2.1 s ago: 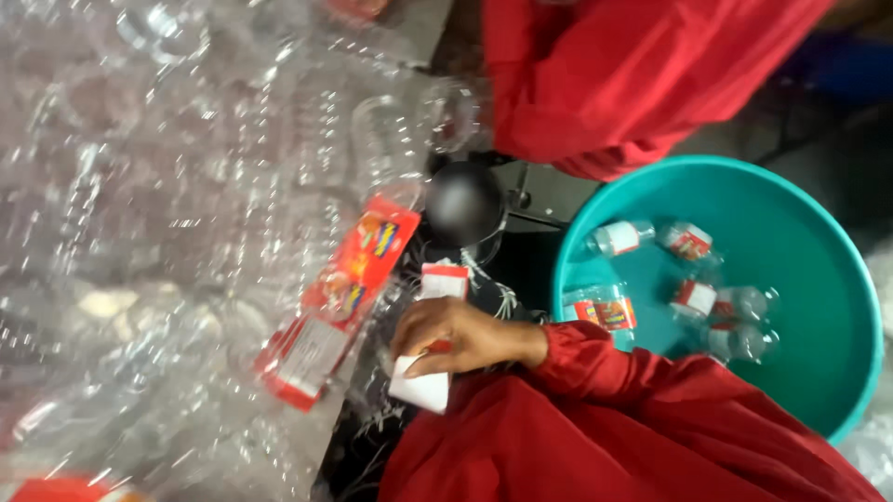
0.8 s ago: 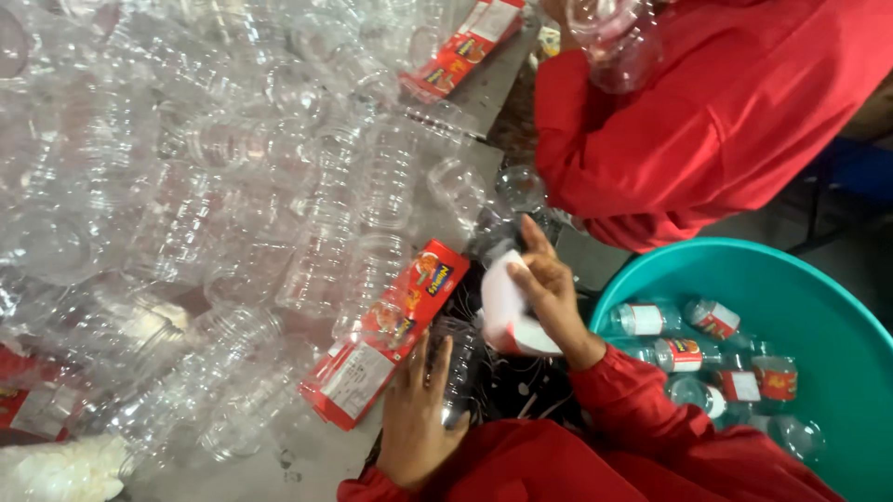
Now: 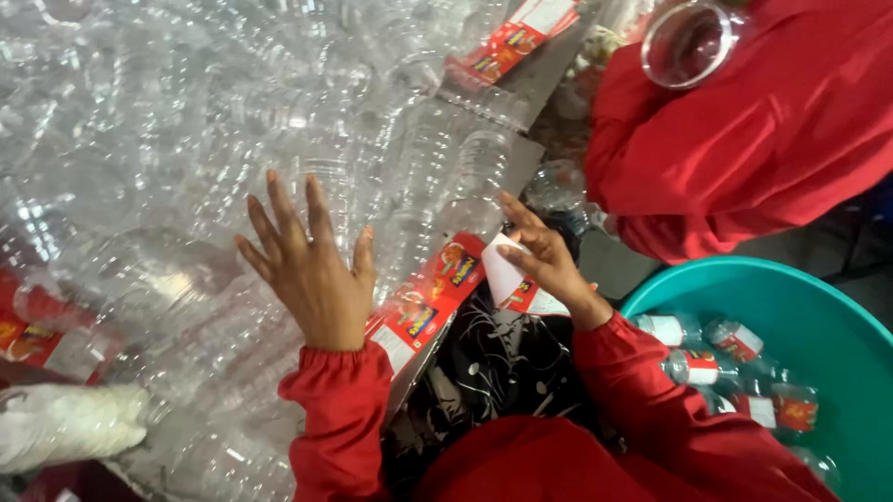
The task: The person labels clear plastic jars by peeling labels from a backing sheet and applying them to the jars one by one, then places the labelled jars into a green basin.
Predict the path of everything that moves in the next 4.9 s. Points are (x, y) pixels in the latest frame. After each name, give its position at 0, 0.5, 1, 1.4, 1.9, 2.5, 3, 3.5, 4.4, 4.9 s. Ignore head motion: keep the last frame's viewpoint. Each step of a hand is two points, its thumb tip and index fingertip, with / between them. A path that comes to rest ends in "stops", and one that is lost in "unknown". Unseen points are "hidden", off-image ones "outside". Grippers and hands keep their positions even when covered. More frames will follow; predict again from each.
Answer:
red Nibbles label: (516, 283) (507, 304) (503, 310) (530, 314) (518, 351) (494, 380) (464, 368) (458, 352) (497, 346) (476, 347)
clear plastic jar: (694, 42) (694, 42) (694, 42) (694, 42) (694, 42) (469, 160) (353, 142) hidden hidden hidden
left hand: (366, 233)/(315, 179) (503, 301)/(492, 279) (505, 313)/(489, 317) (511, 327)/(509, 322) (506, 361)/(507, 359) (484, 384)/(486, 382) (446, 365)/(452, 356) (457, 360)/(438, 371) (479, 355)/(485, 349) (469, 353)/(470, 348)
right hand: (502, 252)/(502, 252) (527, 248)/(529, 223) (537, 222)/(548, 179) (540, 230)/(556, 194) (544, 233)/(558, 206) (489, 185)/(541, 118) (379, 175)/(370, 111) (461, 352)/(452, 335) (543, 309)/(537, 313) (539, 310)/(530, 311)

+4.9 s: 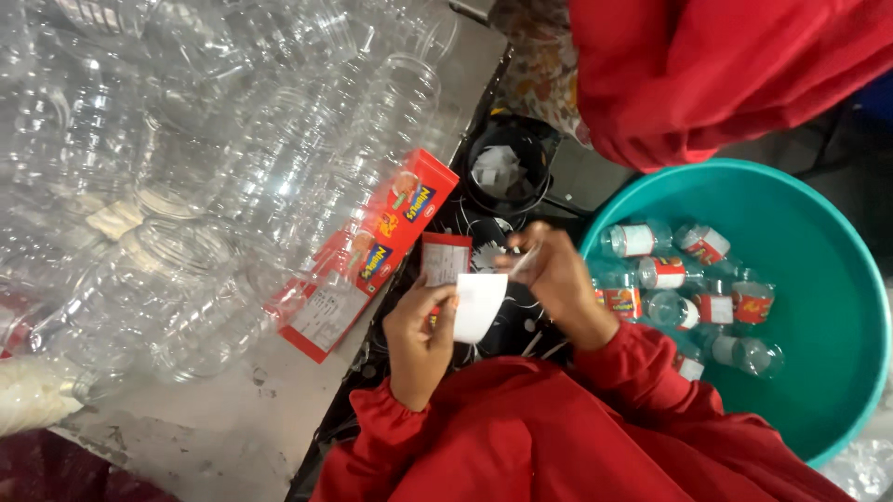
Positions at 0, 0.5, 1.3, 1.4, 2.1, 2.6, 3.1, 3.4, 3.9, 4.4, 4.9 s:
red Nibbles label: (463, 290) (482, 293) (458, 326) (452, 320) (450, 322) (474, 296) (450, 310) (448, 249) (553, 246) (574, 312) (487, 321)
clear plastic jar: hidden hidden hidden hidden hidden hidden hidden hidden hidden (493, 348) (504, 316)
left hand: (455, 297)/(456, 291) (425, 294)/(409, 270) (450, 308)/(448, 296) (442, 313)/(443, 300) (433, 303)/(432, 297) (454, 295)/(444, 280) (435, 297)/(436, 300) (448, 246)/(444, 236) (305, 201)/(269, 92) (471, 343)/(458, 321) (455, 333)/(454, 275)
right hand: (528, 243)/(518, 244) (488, 307)/(484, 309) (466, 305)/(468, 291) (455, 312)/(453, 289) (449, 297)/(446, 288) (497, 207)/(495, 219) (491, 185)/(497, 178) (478, 322)/(481, 305) (587, 225)/(574, 235) (579, 254)/(579, 252) (552, 302)/(552, 274)

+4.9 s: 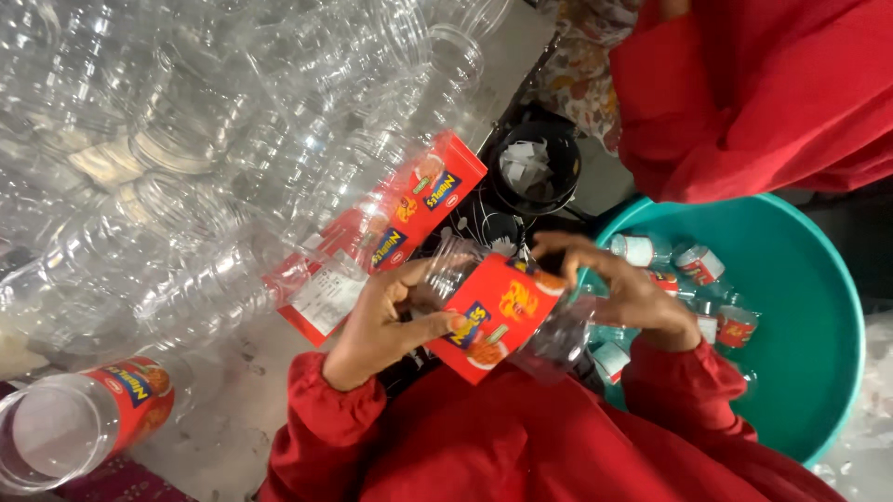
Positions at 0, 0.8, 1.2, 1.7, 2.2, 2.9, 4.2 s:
red Nibbles label: (495, 315) (505, 266) (549, 283) (649, 291) hidden hidden hidden
clear plastic jar: (513, 312) (505, 263) (523, 289) (649, 291) hidden hidden hidden
red Nibbles label: hidden hidden hidden (393, 231) (392, 225) (520, 186) (489, 271)
left hand: (464, 325)/(469, 264) (476, 317)/(463, 259) (537, 340)/(522, 309) (407, 262)/(403, 251) (403, 255)/(399, 249) (454, 286)/(429, 248) (430, 306)/(404, 274)
right hand: (564, 304)/(569, 276) (523, 328)/(541, 333) (580, 279)/(573, 232) (502, 259)/(502, 220) (586, 177)/(591, 167) (570, 237)/(568, 231) (496, 299)/(493, 300)

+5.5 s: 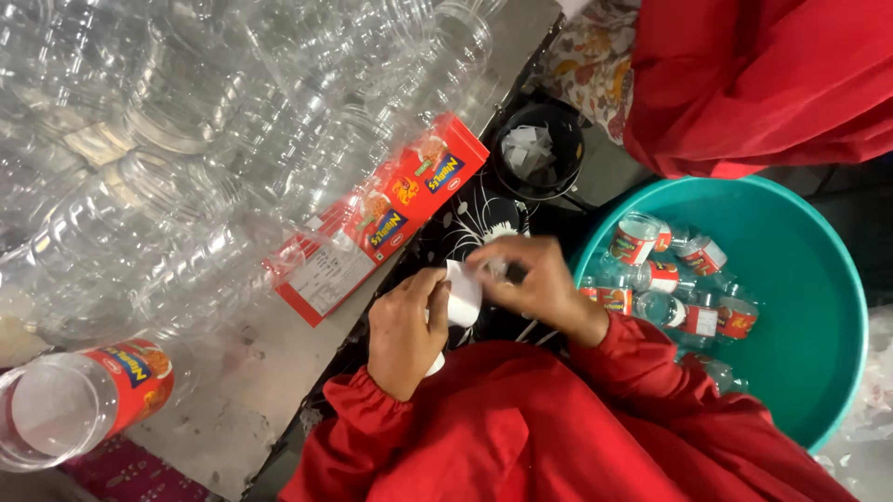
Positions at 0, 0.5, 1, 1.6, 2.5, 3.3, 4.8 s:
red Nibbles label: (458, 300) (458, 293) (429, 270) (608, 233) (488, 319) (496, 273) (657, 316)
clear plastic jar: hidden hidden hidden (390, 194) (506, 314) (511, 266) (651, 314)
left hand: (444, 284)/(442, 277) (442, 278)/(438, 273) (384, 258)/(378, 250) (412, 238)/(357, 149) (459, 321)/(465, 266) (452, 272)/(450, 245) (400, 241)/(397, 231)
right hand: (488, 272)/(488, 266) (529, 200)/(528, 214) (483, 300)/(493, 255) (644, 225)/(631, 218) (560, 255)/(572, 243) (558, 282)/(561, 271) (508, 251)/(507, 206)

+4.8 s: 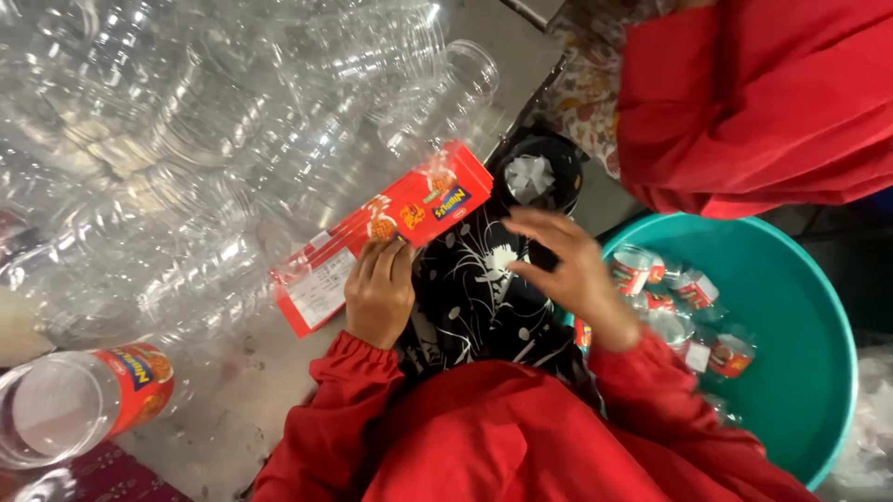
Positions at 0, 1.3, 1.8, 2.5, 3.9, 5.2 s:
red Nibbles label: (386, 237) (457, 325) (459, 310) (449, 300) (452, 323) (450, 313)
left hand: (406, 255)/(403, 245) (456, 298)/(462, 292) (458, 295)/(459, 288) (431, 289)/(429, 291) (443, 303)/(443, 298) (443, 296)/(442, 287)
right hand: (509, 267)/(509, 223) (475, 300)/(475, 288) (465, 294)/(469, 279) (473, 336)/(465, 323) (458, 307)/(455, 287) (468, 282)/(462, 280)

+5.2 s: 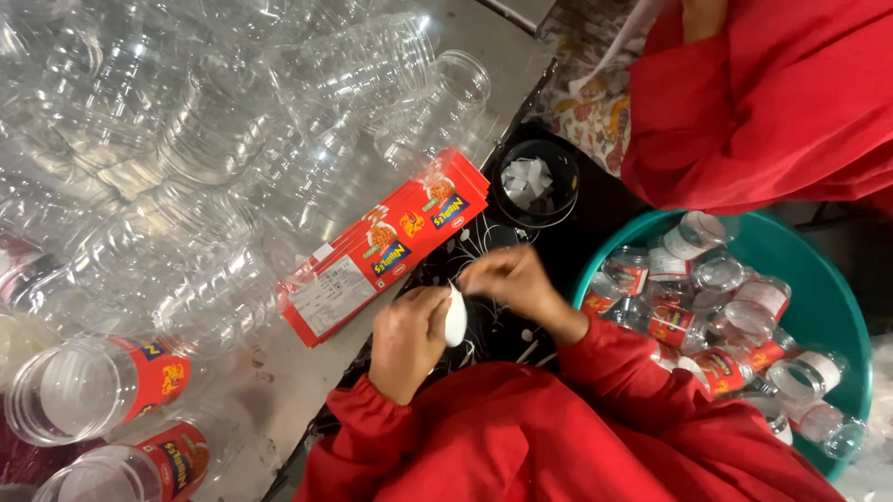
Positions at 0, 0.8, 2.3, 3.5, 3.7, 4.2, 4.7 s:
red Nibbles label: (453, 318) (445, 296) (618, 252) (500, 277) (506, 256) (515, 292) (550, 162)
clear plastic jar: hidden hidden (453, 242) (518, 261) (521, 247) (495, 292) (561, 147)
left hand: (446, 301)/(445, 292) (434, 285)/(430, 280) (450, 254)/(427, 245) (464, 286)/(465, 245) (480, 306)/(473, 252) (500, 319)/(482, 270) (455, 269)/(391, 193)
right hand: (471, 286)/(465, 285) (525, 212)/(524, 230) (655, 233)/(650, 225) (529, 307)/(523, 290) (524, 332)/(533, 340) (523, 301)/(532, 274) (524, 200)/(580, 108)

